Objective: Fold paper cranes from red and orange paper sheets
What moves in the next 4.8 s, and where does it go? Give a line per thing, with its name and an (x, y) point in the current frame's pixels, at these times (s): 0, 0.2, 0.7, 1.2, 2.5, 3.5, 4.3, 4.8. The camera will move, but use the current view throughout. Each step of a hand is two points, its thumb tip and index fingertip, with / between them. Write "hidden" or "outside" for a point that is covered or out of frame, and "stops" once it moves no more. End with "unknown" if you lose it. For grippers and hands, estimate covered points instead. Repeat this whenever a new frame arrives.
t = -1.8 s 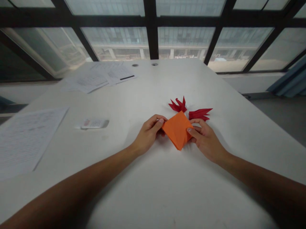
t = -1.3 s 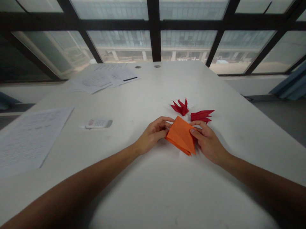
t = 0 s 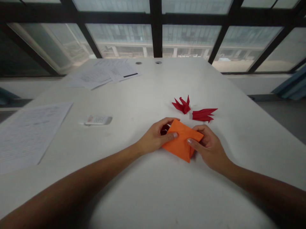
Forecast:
orange origami paper: (183, 140) (182, 141) (184, 143) (184, 144) (187, 137) (179, 131) (181, 125) (187, 125)
left hand: (180, 135)/(180, 123) (180, 134)/(181, 124) (180, 136)/(180, 126) (180, 137)/(180, 125) (181, 140)/(177, 134) (176, 125)/(172, 116) (170, 121)/(169, 112) (165, 119)/(171, 113)
right hand: (188, 139)/(192, 134) (187, 141)/(190, 138) (188, 144)/(185, 138) (188, 143)/(183, 134) (192, 132)/(189, 132) (190, 135)/(189, 133) (199, 124)/(201, 128) (200, 123)/(203, 130)

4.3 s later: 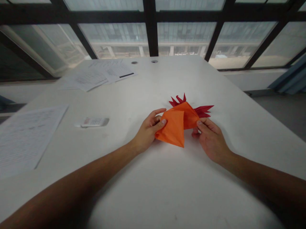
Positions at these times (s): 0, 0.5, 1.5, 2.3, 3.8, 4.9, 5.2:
orange origami paper: (178, 123) (183, 123) (170, 116) (169, 136) (171, 142) (169, 141) (169, 140)
left hand: (167, 120)/(166, 111) (161, 118)/(168, 112) (153, 111)/(151, 110) (181, 157)/(176, 130) (147, 116)/(149, 116) (141, 126)/(148, 118) (136, 143)/(144, 127)
right hand: (196, 122)/(198, 126) (197, 121)/(200, 128) (192, 125)/(199, 134) (196, 139)/(190, 134) (189, 128)/(188, 126) (193, 132)/(184, 132) (191, 132)/(183, 131)

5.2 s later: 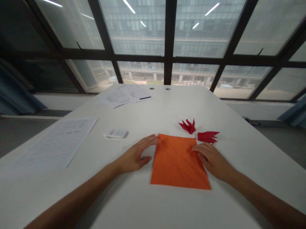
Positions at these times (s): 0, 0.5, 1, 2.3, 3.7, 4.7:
orange origami paper: (179, 160) (180, 160) (179, 161) (174, 149) (175, 147) (169, 155)
left hand: (149, 157)/(159, 144) (159, 165)/(161, 140) (160, 168)/(167, 149) (156, 154)/(163, 153) (161, 167)/(169, 152) (168, 172)/(169, 161)
right hand: (200, 154)/(192, 152) (200, 159)/(196, 144) (191, 172)/(182, 154) (196, 171)/(186, 156) (197, 159)/(187, 156) (193, 175)/(184, 163)

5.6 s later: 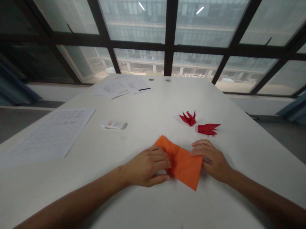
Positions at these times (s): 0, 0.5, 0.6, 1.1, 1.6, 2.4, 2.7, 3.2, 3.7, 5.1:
orange origami paper: (178, 162) (169, 149) (168, 150) (168, 158) (177, 158) (178, 155) (183, 144) (178, 155) (173, 152) (174, 162)
left hand: (170, 179)/(173, 171) (164, 164)/(167, 138) (165, 166)/(166, 134) (163, 154)/(165, 151) (168, 174)/(172, 154) (166, 168)/(173, 154) (172, 183)/(178, 165) (172, 184)/(176, 163) (168, 170)/(169, 161) (175, 196)/(181, 176)
right hand: (196, 156)/(192, 156) (197, 158)/(196, 147) (191, 170)/(185, 159) (187, 177)/(179, 168) (188, 168)/(187, 164) (190, 162)/(187, 163) (197, 147)/(197, 147) (194, 151)/(192, 143) (199, 158)/(186, 151) (190, 157)/(187, 152)

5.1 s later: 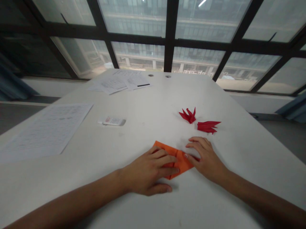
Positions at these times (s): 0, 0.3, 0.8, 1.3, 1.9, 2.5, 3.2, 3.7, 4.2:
orange origami paper: (173, 160) (171, 157) (171, 155) (171, 157) (170, 155) (161, 146) (176, 146) (180, 143) (179, 147)
left hand: (174, 193)/(180, 174) (172, 189)/(180, 166) (170, 197)/(182, 171) (165, 164)/(168, 143) (166, 167)/(172, 160) (162, 165)/(176, 151) (162, 151)/(164, 136) (164, 155)/(168, 141) (167, 157)/(166, 156)
right hand: (189, 154)/(186, 149) (185, 169)/(178, 163) (185, 166)/(180, 159) (186, 164)/(182, 161) (186, 165)/(180, 159) (194, 154)/(191, 145) (196, 153)/(191, 136) (192, 154)/(188, 146) (193, 157)/(188, 151)

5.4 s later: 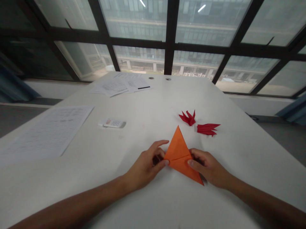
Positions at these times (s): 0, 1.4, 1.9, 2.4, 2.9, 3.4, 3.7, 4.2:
orange origami paper: (182, 156) (178, 149) (177, 162) (178, 157) (174, 158) (171, 162) (173, 166) (174, 167)
left hand: (168, 161)/(169, 144) (168, 158)/(170, 164) (174, 168)/(176, 170) (164, 155)/(167, 144) (161, 154)/(167, 143) (160, 161)/(170, 151) (161, 164)/(164, 156) (167, 175)/(176, 152)
right hand: (187, 161)/(182, 158) (192, 142)/(199, 129) (178, 167)/(178, 153) (188, 154)/(187, 156) (190, 155)/(187, 147) (188, 165)/(182, 166) (190, 169)/(183, 168) (184, 168)/(176, 156)

